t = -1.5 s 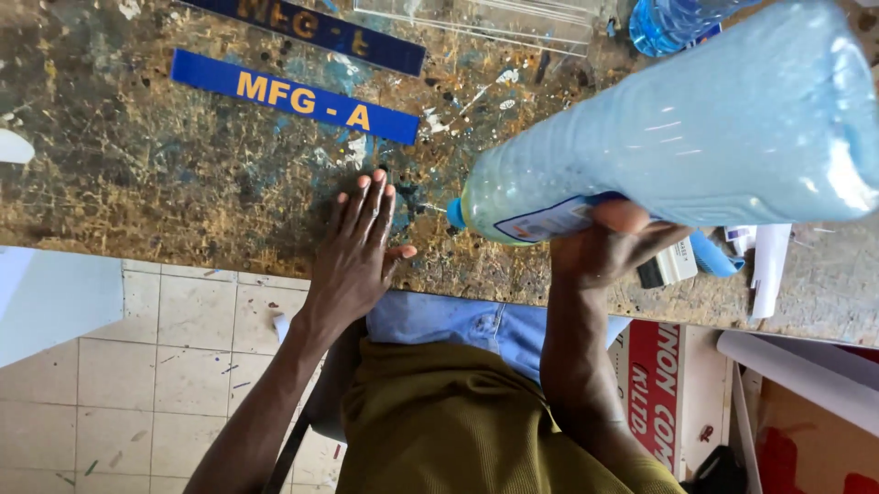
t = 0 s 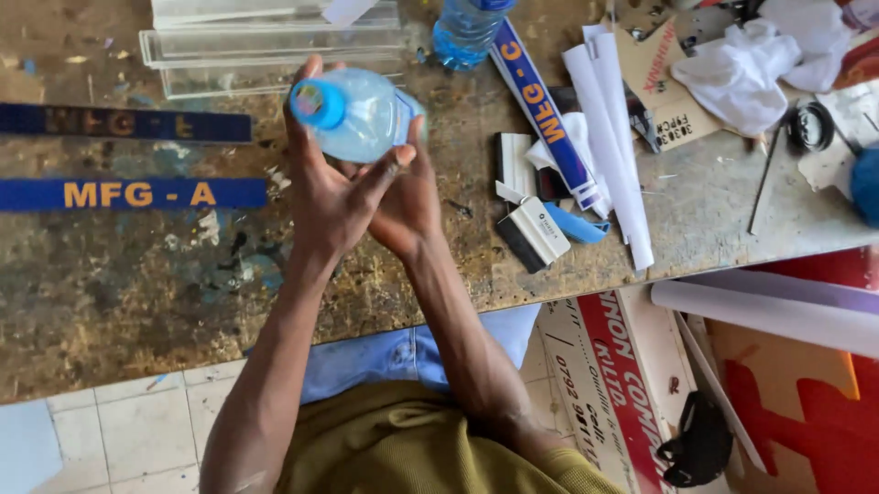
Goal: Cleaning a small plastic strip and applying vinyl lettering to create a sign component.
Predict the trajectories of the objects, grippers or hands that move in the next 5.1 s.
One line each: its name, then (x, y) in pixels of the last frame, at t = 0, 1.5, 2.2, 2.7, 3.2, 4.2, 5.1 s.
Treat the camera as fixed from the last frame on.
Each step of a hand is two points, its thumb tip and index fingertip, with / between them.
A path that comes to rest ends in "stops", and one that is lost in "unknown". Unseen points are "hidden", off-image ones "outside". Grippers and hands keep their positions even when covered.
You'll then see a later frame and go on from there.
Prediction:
translucent plastic bottle with light blue cap: (360, 117) (411, 94) stops
left hand: (404, 151)/(308, 66) (520, 310)/(545, 284) (637, 324)/(657, 236) (591, 310)/(621, 251) (534, 155)/(542, 95) (558, 176)/(561, 128) (593, 246)/(557, 177)
right hand: (423, 115)/(355, 99) (563, 216)/(493, 202) (626, 232)/(620, 160) (644, 233)/(591, 209) (605, 199)/(598, 115) (560, 182)/(524, 139) (620, 155)/(624, 123)

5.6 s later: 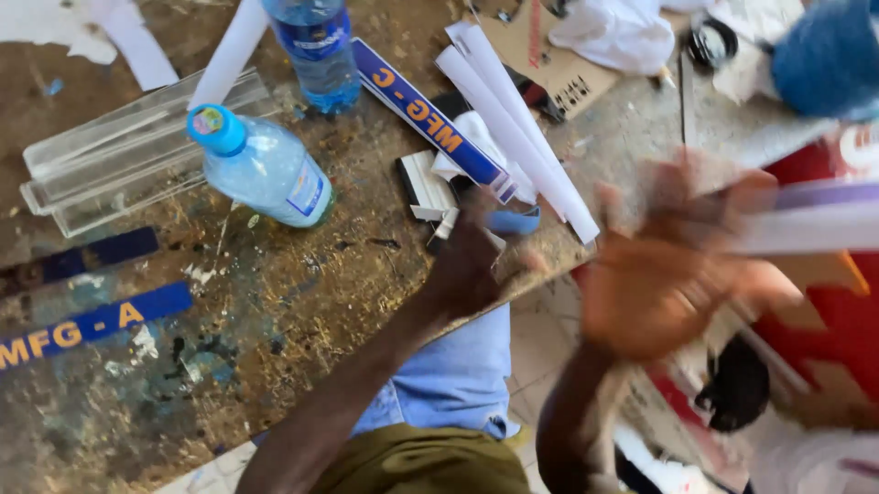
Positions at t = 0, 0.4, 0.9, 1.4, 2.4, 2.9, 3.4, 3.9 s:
blue MFG - C vinyl label strip: (429, 119) (429, 119) (429, 119) (429, 119) (431, 113) (404, 165) (360, 320) (324, 333)
left hand: (527, 276)/(541, 215) (453, 231)/(465, 177) (510, 305)/(523, 242) (479, 208)/(489, 182) (473, 169)/(498, 158) (485, 224)/(506, 231) (399, 326)/(403, 332) (355, 331)/(364, 345)
right hand: (742, 297)/(736, 222) (449, 266)/(432, 199) (528, 247)/(454, 202) (532, 225)/(516, 238) (530, 212)/(515, 208) (513, 245)/(522, 208) (423, 326)/(410, 318) (376, 340)/(372, 336)

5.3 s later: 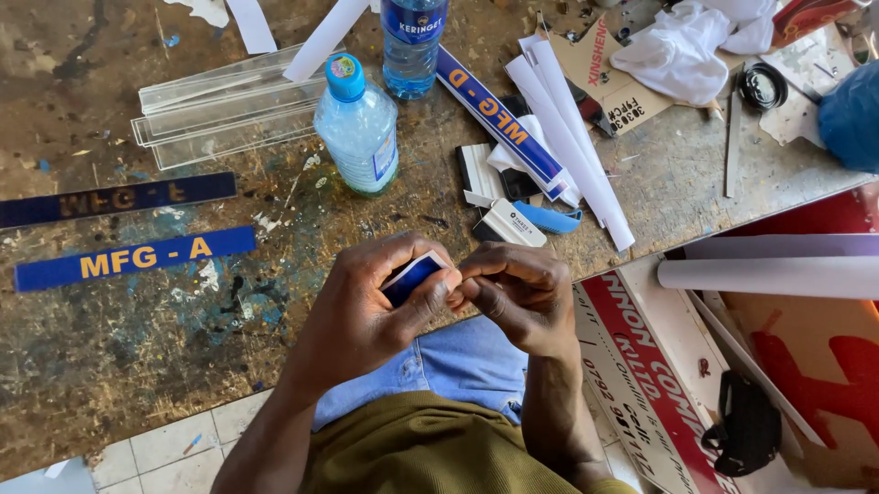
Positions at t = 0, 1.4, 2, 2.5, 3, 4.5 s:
blue MFG - C vinyl label strip: (412, 279) (415, 275) (426, 277) (433, 279) (464, 271) (468, 252)
left hand: (455, 272)/(452, 288) (462, 272)/(461, 290) (476, 278)/(470, 294) (479, 279)/(472, 288) (467, 289)/(456, 276) (463, 265)/(464, 259)
right hand: (463, 286)/(454, 284) (467, 285)/(455, 285) (479, 289)/(466, 289) (484, 285)/(474, 287) (497, 278)/(485, 285) (493, 277)/(477, 272)

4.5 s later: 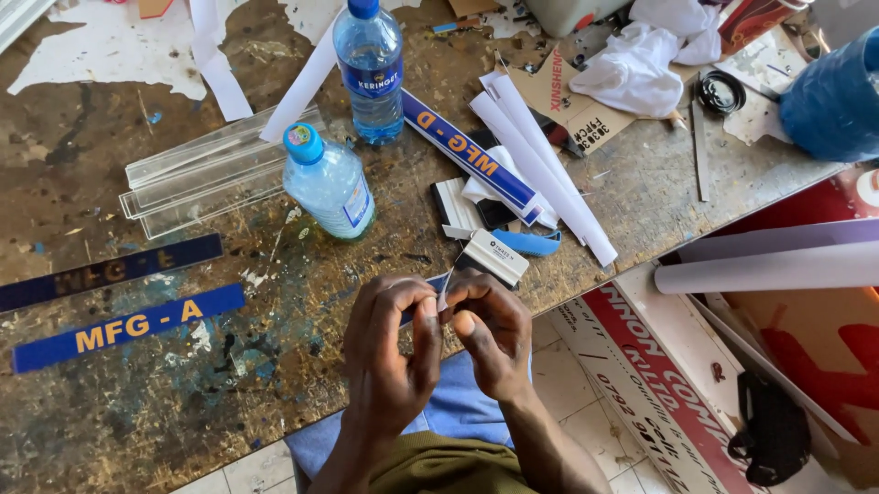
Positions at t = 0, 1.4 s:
blue MFG - C vinyl label strip: (430, 292) (410, 290)
left hand: (425, 306)/(428, 299) (374, 281)/(399, 269)

